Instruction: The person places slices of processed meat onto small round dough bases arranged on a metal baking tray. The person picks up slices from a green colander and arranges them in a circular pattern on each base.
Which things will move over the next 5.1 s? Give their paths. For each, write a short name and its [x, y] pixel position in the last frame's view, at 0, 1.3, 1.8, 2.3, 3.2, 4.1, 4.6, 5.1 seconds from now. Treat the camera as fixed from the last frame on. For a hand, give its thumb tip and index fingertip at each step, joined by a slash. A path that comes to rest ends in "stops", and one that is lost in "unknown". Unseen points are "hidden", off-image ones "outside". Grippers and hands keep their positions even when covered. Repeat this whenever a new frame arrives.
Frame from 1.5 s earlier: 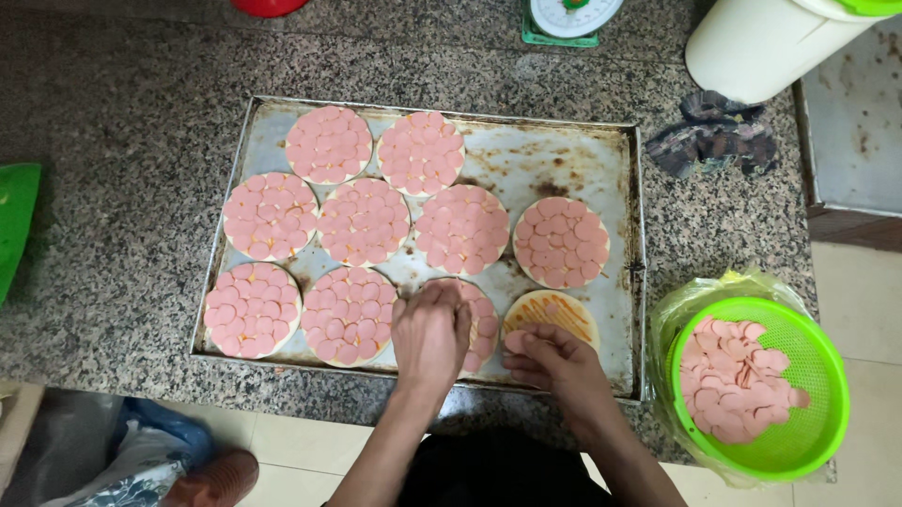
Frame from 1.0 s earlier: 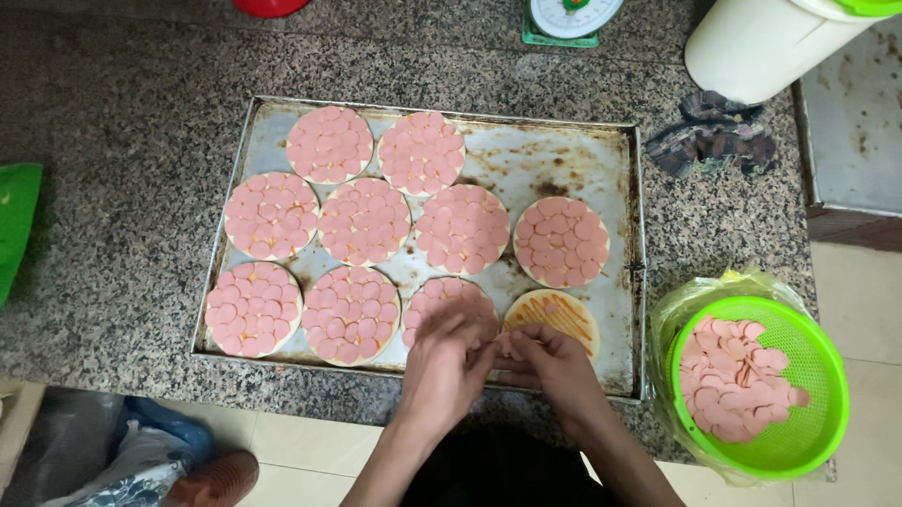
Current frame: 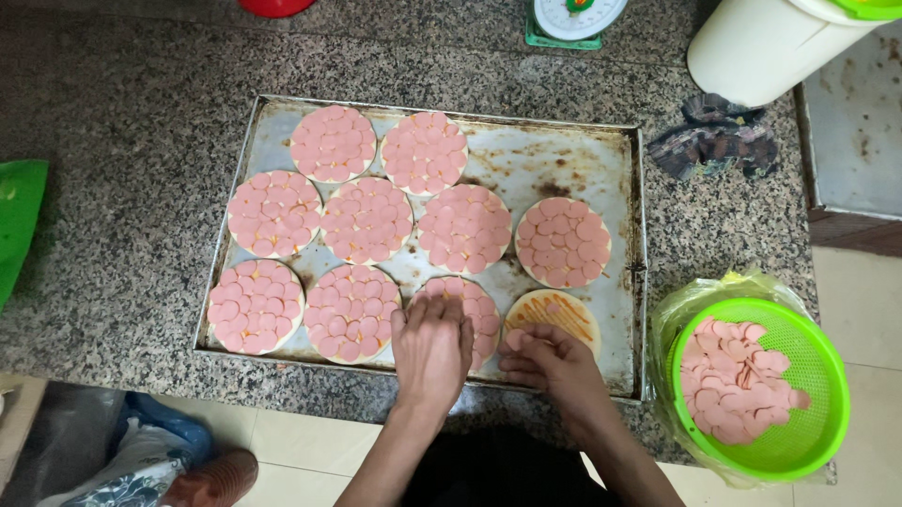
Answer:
small stack of pink meat slices: [516, 341] [516, 349] [541, 360] hidden hidden hidden hidden hidden
handful of pink meat slices: hidden hidden hidden hidden hidden hidden [743, 372] [800, 369]
left hand: [470, 321]/[455, 300] [468, 332]/[455, 338] [538, 354]/[532, 367] [563, 292]/[570, 294] [554, 293]/[541, 270] [602, 339]/[585, 354] [602, 373]/[589, 381] [587, 371]/[582, 374]
right hand: [519, 339]/[517, 335] [512, 348]/[509, 349] [541, 364]/[539, 357] [643, 339]/[631, 335] [701, 344]/[689, 348] [740, 410]/[743, 355] [746, 397]/[734, 365] [793, 364]/[783, 357]

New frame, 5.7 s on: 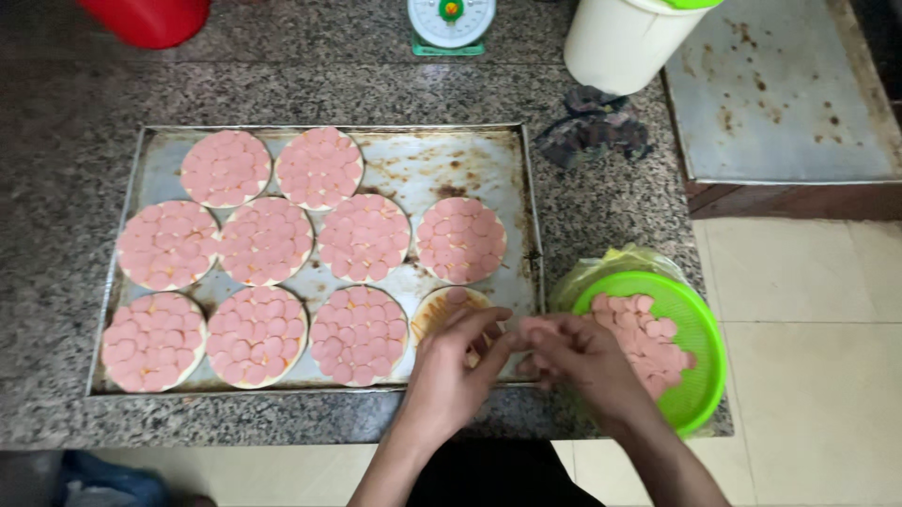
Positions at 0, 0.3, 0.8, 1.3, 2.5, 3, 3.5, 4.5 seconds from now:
handful of pink meat slices: [536, 332] [486, 357] [508, 344] [501, 342] [500, 351] [499, 351] [497, 367] [498, 369]
round pink meat slice: hidden [473, 354] [465, 333] [457, 313] stops
round pink meat slice: hidden hidden hidden hidden hidden hidden [484, 355] [462, 352]
left hand: [510, 338]/[514, 317] [468, 352]/[464, 357] [457, 320]/[456, 331] [451, 312]/[443, 317] [458, 333]/[456, 341] [453, 333]/[443, 334] [478, 349]/[466, 357] [456, 349]/[448, 357]
right hand: [534, 336]/[522, 328] [487, 348]/[474, 357] [501, 337]/[500, 338] [501, 335]/[493, 330] [501, 341]/[493, 334] [498, 338]/[491, 342] [494, 346]/[481, 350] [502, 360]/[489, 365]

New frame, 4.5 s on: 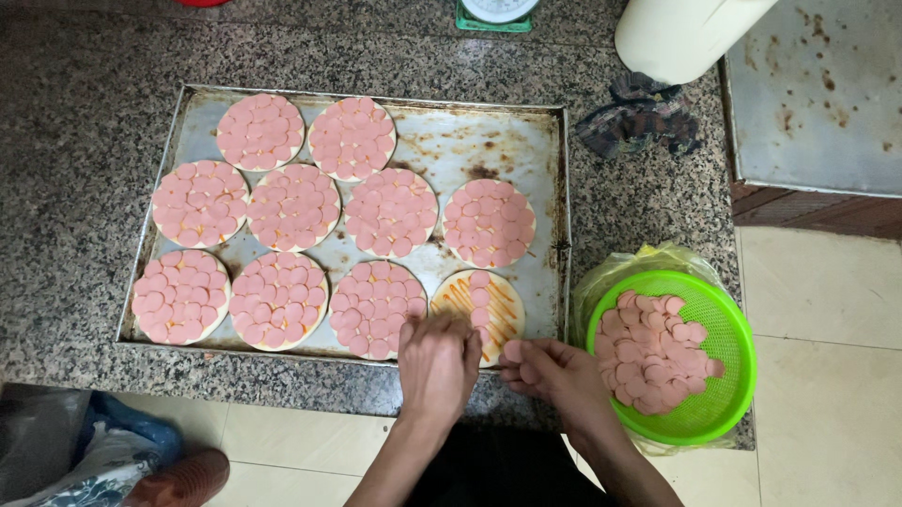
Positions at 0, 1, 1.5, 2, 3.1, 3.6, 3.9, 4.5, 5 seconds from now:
handful of pink meat slices: [517, 356] [517, 351] [521, 347] [497, 344] [508, 314] stops
left hand: [477, 332]/[468, 339] [456, 332]/[444, 351] [478, 353]/[469, 348] [492, 331]/[486, 335] [455, 274]/[446, 278] [493, 301]/[496, 291] [493, 309]/[489, 296] [438, 289]/[429, 310] [443, 287]/[432, 293]
right hand: [523, 347]/[509, 352] [523, 336]/[509, 342] [522, 334]/[514, 338] [496, 344]/[491, 340] [505, 312]/[500, 306] [509, 304]/[495, 305] [506, 308]/[499, 312] stops

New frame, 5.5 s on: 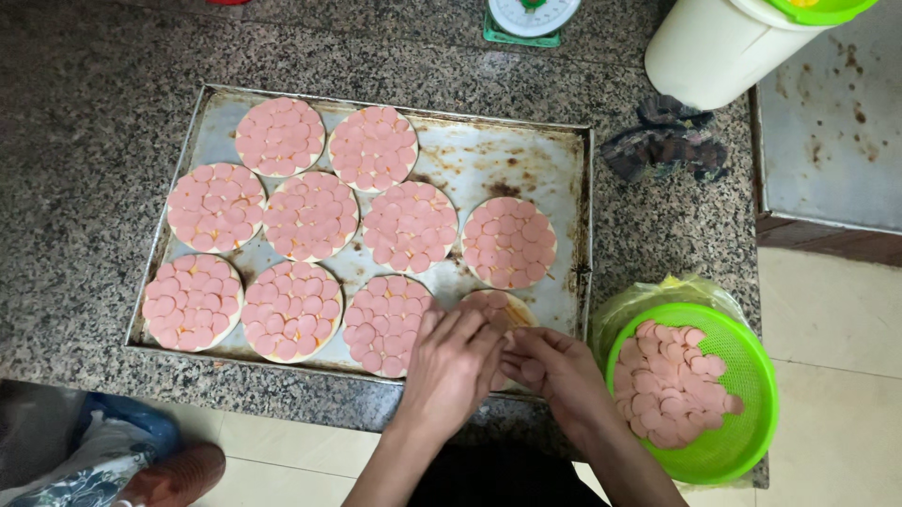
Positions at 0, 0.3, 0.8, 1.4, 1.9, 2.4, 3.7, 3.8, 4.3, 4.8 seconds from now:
handful of pink meat slices: [513, 342] [513, 348] [522, 341] [507, 345] [500, 359] [506, 363] hidden hidden hidden hidden
left hand: [503, 338]/[506, 321] [495, 353]/[491, 351] [460, 330]/[462, 333] [452, 319]/[434, 303] [427, 333]/[424, 355] [454, 342]/[440, 323] [460, 359]/[451, 361] [459, 359]/[450, 352] [457, 353]/[450, 346] [473, 369]/[469, 361]
right hand: [517, 336]/[510, 339] [508, 341]/[500, 338] [523, 334]/[514, 340] [503, 344]/[501, 340] [499, 357]/[493, 347] [512, 351]/[502, 342] [546, 335]/[525, 333] [544, 337]/[522, 332] [650, 320]/[636, 312] [642, 388]/[645, 365]

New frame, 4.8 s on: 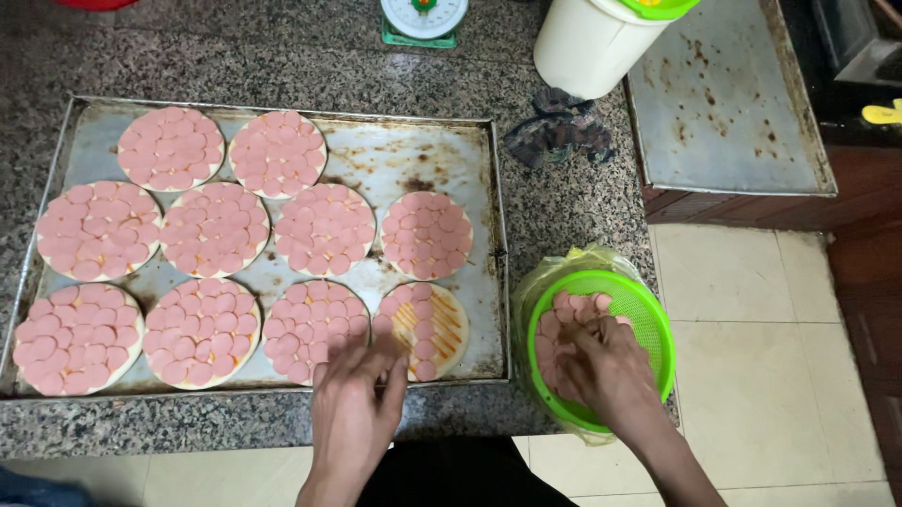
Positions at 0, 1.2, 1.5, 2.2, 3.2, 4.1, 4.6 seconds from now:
handful of pink meat slices: hidden [602, 321] [590, 320] [552, 332] [458, 354] [466, 355] [459, 359]
left hand: [403, 364]/[399, 358] [406, 375]/[405, 367] [409, 376]/[407, 373] [479, 358]/[473, 357] [440, 368]/[453, 353] [404, 368]/[396, 368] [405, 366]/[388, 346]
right hand: [565, 359]/[566, 338] [598, 315]/[593, 302] [580, 320]/[584, 301] [559, 316]/[541, 325] [459, 348]/[443, 328] [461, 353]/[452, 342] [457, 351]/[446, 349]

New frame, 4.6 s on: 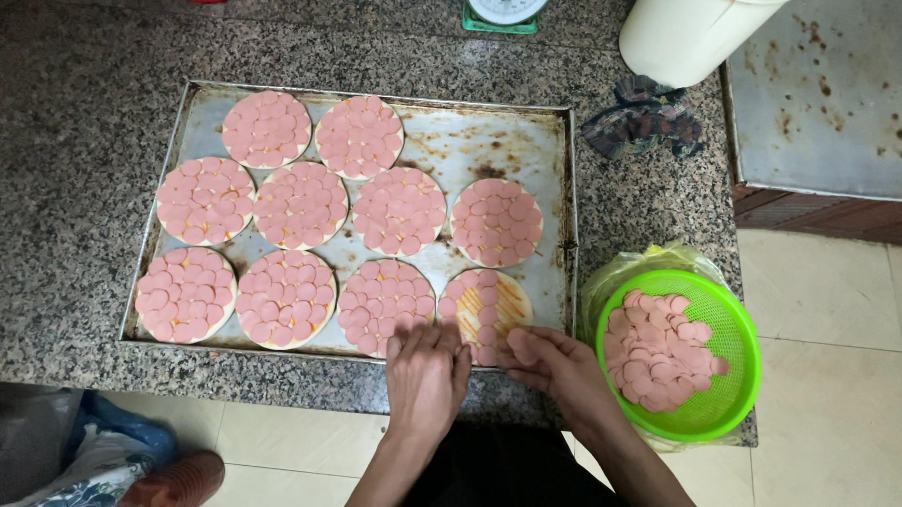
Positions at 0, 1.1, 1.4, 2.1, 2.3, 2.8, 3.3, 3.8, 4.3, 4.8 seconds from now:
handful of pink meat slices: [523, 346] [531, 329] [530, 328] [518, 336] [519, 336] [519, 336] [524, 327] [508, 331] [522, 335] [514, 335]
left hand: [469, 347]/[454, 326] [475, 294]/[467, 289] [474, 298]/[464, 285] [513, 321]/[502, 317] [515, 327]/[504, 330] [506, 340]/[510, 340] [473, 316]/[469, 322] [496, 315]/[493, 322] [464, 339]/[472, 348] [473, 327]/[458, 305]
right hand: [521, 338]/[509, 336] [533, 319]/[525, 330] [532, 315]/[523, 328] [525, 318]/[509, 322] [523, 313]/[512, 323] [521, 325]/[516, 322] [523, 325]/[520, 322] [511, 331]/[507, 325] [519, 333]/[514, 318] [515, 334]/[509, 330]

